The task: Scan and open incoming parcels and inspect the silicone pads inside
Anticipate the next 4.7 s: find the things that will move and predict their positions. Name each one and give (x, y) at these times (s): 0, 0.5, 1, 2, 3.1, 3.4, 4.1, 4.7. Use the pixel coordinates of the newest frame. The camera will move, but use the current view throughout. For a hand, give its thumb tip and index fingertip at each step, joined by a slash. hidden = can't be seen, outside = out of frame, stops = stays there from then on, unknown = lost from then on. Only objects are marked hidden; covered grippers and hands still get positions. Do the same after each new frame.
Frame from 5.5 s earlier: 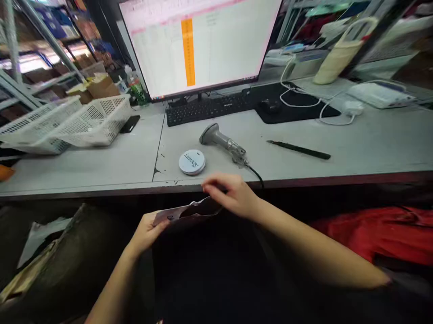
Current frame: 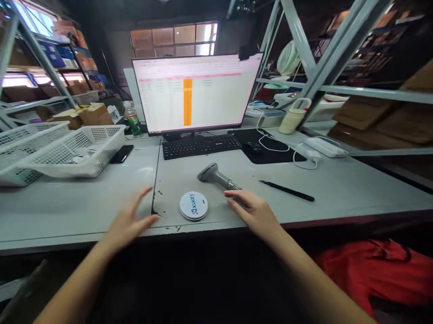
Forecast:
round white tin with blue label: (194, 209) (174, 176) (162, 169) (172, 176) (195, 192) (205, 205) (216, 254) (202, 250)
white tin lid with black lettering: (194, 203) hidden hidden hidden (198, 191) (212, 204) (218, 246) (205, 246)
grey barcode scanner: (218, 177) (218, 177) (223, 178) (218, 181) (220, 189) stops
left hand: (155, 213)/(150, 189) (168, 164)/(183, 166) (149, 161)/(165, 159) (162, 165)/(176, 168) (201, 208)/(202, 184) (213, 221)/(214, 192) unknown
right hand: (228, 199)/(222, 193) (240, 194)/(232, 188) (219, 174)/(217, 167) (221, 182)/(212, 171) (194, 208)/(196, 168) (204, 228)/(205, 178) (230, 275)/(220, 223) (215, 276)/(193, 229)

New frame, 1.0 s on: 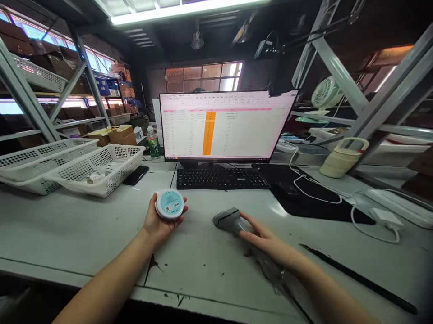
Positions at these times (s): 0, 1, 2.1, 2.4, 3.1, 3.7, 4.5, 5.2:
round white tin with blue label: (170, 204) (181, 214) (206, 258) (218, 292) outside outside outside outside
white tin lid with black lettering: hidden hidden (210, 254) (228, 286) outside outside outside outside
grey barcode scanner: (245, 232) (238, 239) (241, 253) stops
left hand: (158, 194)/(176, 193) (172, 200)/(187, 205) (212, 285)/(217, 257) outside/(235, 292) unknown
right hand: (239, 228)/(237, 213) (243, 245)/(231, 220) (201, 281)/(210, 222) outside/(221, 237) outside outside outside outside

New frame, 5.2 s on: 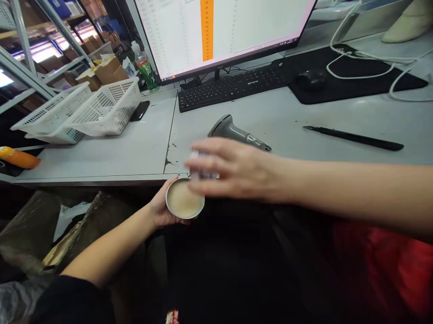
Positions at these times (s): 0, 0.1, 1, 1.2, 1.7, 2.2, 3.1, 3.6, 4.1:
round white tin with blue label: (185, 199) (182, 194) (179, 184) (184, 186) (197, 189) (207, 189) (206, 176) (211, 177) (216, 187)
white tin lid with black lettering: (202, 165) (211, 144) (208, 168) (205, 183) (200, 183) (212, 184) (210, 174) (217, 174) (221, 185)
left hand: (182, 176)/(202, 190) (176, 172)/(200, 183) (164, 169)/(188, 169) (168, 171)/(190, 172) (182, 164)/(209, 165) (185, 164)/(210, 164) (217, 193)/(199, 156) (217, 196)/(205, 154) (218, 198)/(216, 169)
right hand: (207, 186)/(192, 181) (204, 163)/(197, 150) (214, 180)/(202, 169) (210, 192)/(191, 180) (198, 205)/(179, 171) (212, 209)/(186, 175) (205, 171)/(197, 144) (217, 169)/(198, 148) (226, 193)/(201, 160)

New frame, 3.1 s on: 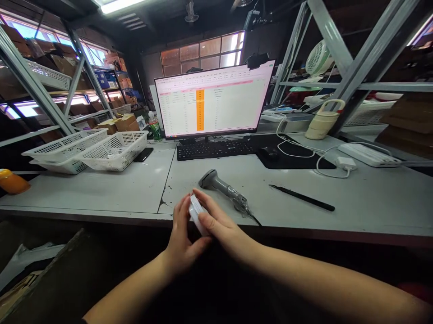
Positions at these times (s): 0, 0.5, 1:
round white tin with blue label: (197, 216) (201, 217) (204, 226)
white tin lid with black lettering: (200, 214) (205, 216) (208, 225)
left hand: (205, 232)/(192, 199) (205, 236)/(198, 198) (206, 239)/(204, 210)
right hand: (197, 210)/(192, 189) (205, 210)/(192, 192) (211, 230)/(193, 203)

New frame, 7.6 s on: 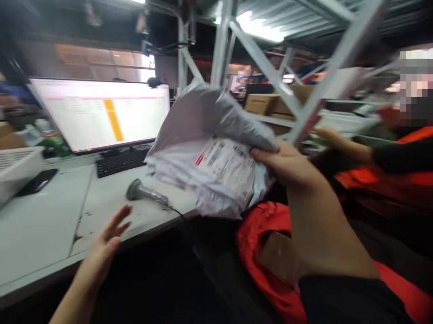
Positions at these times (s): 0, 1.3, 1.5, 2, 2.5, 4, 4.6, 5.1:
grey barcode scanner: (146, 193) (143, 174) (118, 187) (135, 174) (148, 181) stops
black utility knife: hidden hidden (210, 182) (210, 182) (210, 182) (194, 180) (150, 190) (133, 211)
grey plastic parcel with shipping label: (210, 153) (109, 218) (107, 219) (105, 221) (84, 230) (94, 222) (115, 248) (109, 253)
left hand: (117, 228)/(124, 209) (55, 229)/(72, 215) (53, 230)/(71, 215) (51, 231)/(68, 217) (56, 238)/(58, 226) (45, 232)/(49, 224) (78, 248)/(78, 242) (57, 266)/(66, 247)
right hand: (245, 153)/(237, 145) (133, 177)/(132, 163) (112, 194)/(113, 170) (129, 179)/(130, 159) (158, 167)/(156, 169) (195, 181)/(193, 177) (145, 189)/(144, 179) (132, 221)/(126, 223)

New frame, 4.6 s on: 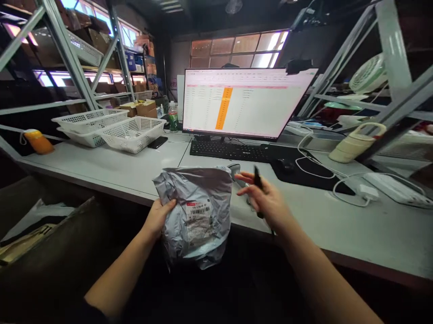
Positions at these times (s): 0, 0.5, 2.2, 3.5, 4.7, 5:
black utility knife: (258, 190) (230, 199) (227, 202) (217, 217) (218, 230) (221, 228)
grey plastic parcel with shipping label: (196, 216) (192, 216) (174, 186) (183, 186) (188, 188) (189, 187)
left hand: (177, 199)/(175, 194) (165, 201)/(169, 192) (139, 167)/(130, 155) (189, 211)/(197, 211) (190, 225)/(195, 224) (193, 214)/(197, 215)
right hand: (244, 185)/(242, 174) (217, 205)/(211, 203) (213, 204)/(212, 193) (199, 219)/(202, 215) (202, 228)/(206, 231) (204, 229)/(209, 232)

